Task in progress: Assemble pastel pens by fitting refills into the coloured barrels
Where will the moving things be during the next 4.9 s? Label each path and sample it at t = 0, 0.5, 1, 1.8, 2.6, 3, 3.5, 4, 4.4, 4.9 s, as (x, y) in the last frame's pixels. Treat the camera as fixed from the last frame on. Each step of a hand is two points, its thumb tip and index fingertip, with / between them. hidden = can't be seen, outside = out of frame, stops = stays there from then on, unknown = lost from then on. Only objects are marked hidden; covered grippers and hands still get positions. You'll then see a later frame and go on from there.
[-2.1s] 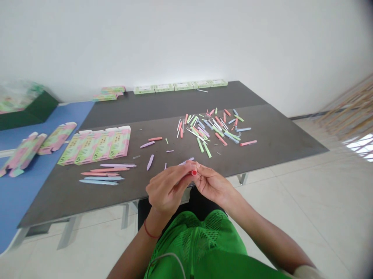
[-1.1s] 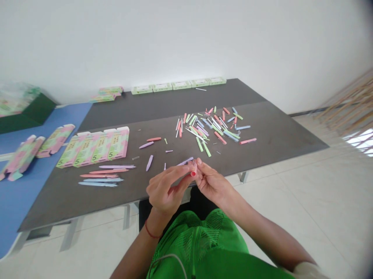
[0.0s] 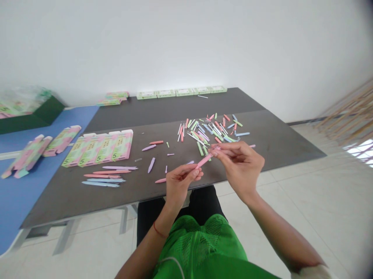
pink pen barrel with clip: (205, 160) (208, 159) (206, 160) (219, 165) (217, 166) (219, 168) (214, 171) (199, 169) (192, 166) (192, 170)
left hand: (201, 171)/(197, 166) (204, 173)/(201, 167) (205, 175)/(203, 167) (197, 175)/(196, 169) (194, 178)/(193, 171) (195, 178)/(192, 172) (194, 183)/(198, 181) (195, 186)/(198, 183) (188, 182)/(196, 173) (187, 182)/(192, 179)
right hand: (213, 151)/(218, 147) (214, 149)/(216, 144) (211, 149)/(210, 146) (201, 166)/(199, 167) (199, 171)/(200, 173) (200, 173)/(200, 176) (208, 155)/(208, 147) (197, 158)/(199, 151) (195, 163)/(191, 156) (192, 165)/(189, 159)

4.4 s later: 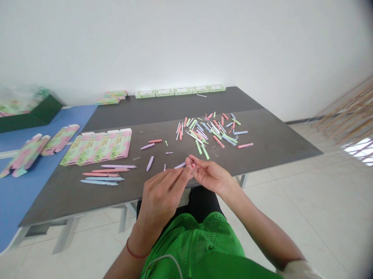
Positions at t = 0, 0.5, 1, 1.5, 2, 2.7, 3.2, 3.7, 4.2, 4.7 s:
pink pen barrel with clip: (190, 164) (190, 168) (191, 167) (190, 168) (190, 169) (190, 171) (189, 171) (188, 169) (180, 158) (179, 159)
left hand: (186, 179)/(193, 170) (185, 179)/(190, 176) (181, 182)/(184, 178) (184, 180)/(190, 175) (183, 178)/(190, 169) (189, 175)/(191, 173) (191, 175)/(192, 174) (190, 172)/(190, 171) (172, 159)/(169, 153) (169, 152)/(165, 150)
right hand: (193, 161)/(190, 155) (190, 163)/(188, 157) (190, 164)/(189, 159) (190, 164)/(189, 160) (188, 165)/(188, 160) (185, 161)/(188, 162) (187, 161)/(188, 161) (187, 162)/(190, 162) (193, 160)/(191, 161) (192, 160)/(185, 165)

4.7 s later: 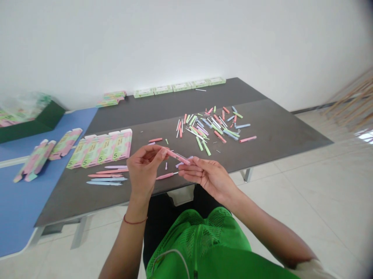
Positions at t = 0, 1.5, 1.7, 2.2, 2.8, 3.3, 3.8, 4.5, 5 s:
pink pen barrel with clip: (178, 157) (188, 169) (188, 169) (198, 151) (200, 150) (200, 148) (201, 145) (200, 146) (198, 147)
left hand: (168, 150)/(164, 149) (189, 177)/(193, 168) (188, 175)/(192, 168) (196, 165)/(190, 155) (199, 166)/(196, 159) (198, 163)/(198, 161) (200, 164)/(200, 162) (199, 164)/(199, 159) (196, 163)/(198, 161)
right hand: (192, 158)/(185, 163) (188, 162)/(187, 160) (188, 161)/(190, 160) (202, 148)/(208, 140) (205, 143)/(209, 133) (204, 142)/(206, 132) (206, 138)/(209, 127) (204, 139)/(207, 129) (201, 139)/(203, 130)

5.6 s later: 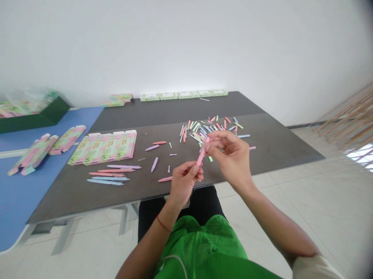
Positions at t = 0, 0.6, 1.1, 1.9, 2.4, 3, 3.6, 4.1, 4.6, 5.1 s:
pink pen barrel with clip: (203, 152) (204, 150) (201, 152) (208, 145) (219, 168) (221, 159) stops
small pink pen plunger with spring: hidden hidden hidden (199, 164) (201, 169) (203, 175) (202, 180) (201, 181) stops
left hand: (200, 166)/(202, 165) (201, 167)/(202, 164) (199, 166)/(201, 167) (198, 166)/(203, 164) (194, 180)/(202, 173) (202, 180)/(207, 171) (202, 185)/(202, 174) (200, 187)/(205, 168) (196, 184)/(200, 169) (196, 186)/(199, 187)
right hand: (205, 146)/(208, 137) (206, 143)/(209, 135) (204, 145)/(206, 137) (212, 136)/(215, 128) (219, 168)/(216, 171) (206, 177)/(205, 174) (208, 181)/(206, 182) (203, 184)/(202, 180) stops

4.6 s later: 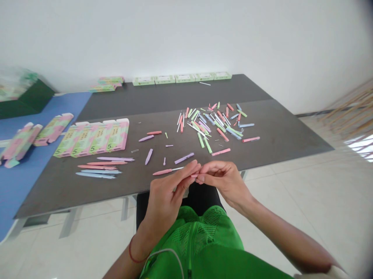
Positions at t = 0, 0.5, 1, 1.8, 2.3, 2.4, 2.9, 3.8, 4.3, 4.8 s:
pink pen barrel with clip: (221, 152) (221, 152) (221, 152) (221, 152) (221, 149) (221, 149) (219, 158) (201, 162) (197, 166) (197, 167)
small pink pen plunger with spring: (195, 176) (195, 178) (193, 180) (189, 180) (192, 179) (194, 177) (199, 173) (197, 169) hidden hidden
left hand: (192, 180)/(197, 163) (191, 183)/(196, 183) (192, 183)/(193, 180) (183, 186)/(187, 185) (187, 185)/(190, 183) (188, 183)/(191, 181) (192, 180)/(196, 177) (195, 176)/(197, 176) (200, 176)/(202, 172) (195, 172)/(202, 163)
right hand: (198, 179)/(200, 175) (197, 180)/(199, 178) (196, 183)/(198, 179) (225, 157)/(219, 153) (222, 152)/(218, 151) (222, 154)/(220, 150) (217, 164)/(216, 157) (204, 162)/(202, 153) (199, 164)/(196, 158) (196, 164)/(194, 159)

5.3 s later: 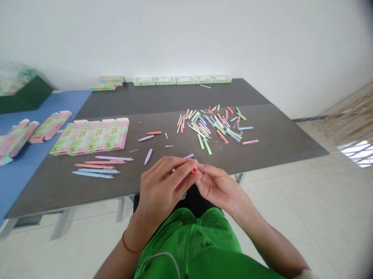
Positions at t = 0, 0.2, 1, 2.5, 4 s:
pink pen barrel with clip: (195, 169) (194, 169) (195, 169) (192, 173) (178, 158)
left hand: (197, 175)/(199, 165) (196, 173)/(198, 167) (196, 173)/(198, 167) (197, 177)/(196, 171) (169, 141)/(167, 141)
right hand: (195, 164)/(192, 161) (194, 164)/(193, 160) (195, 161)/(195, 159) (194, 165)/(189, 161) (189, 170)/(179, 166)

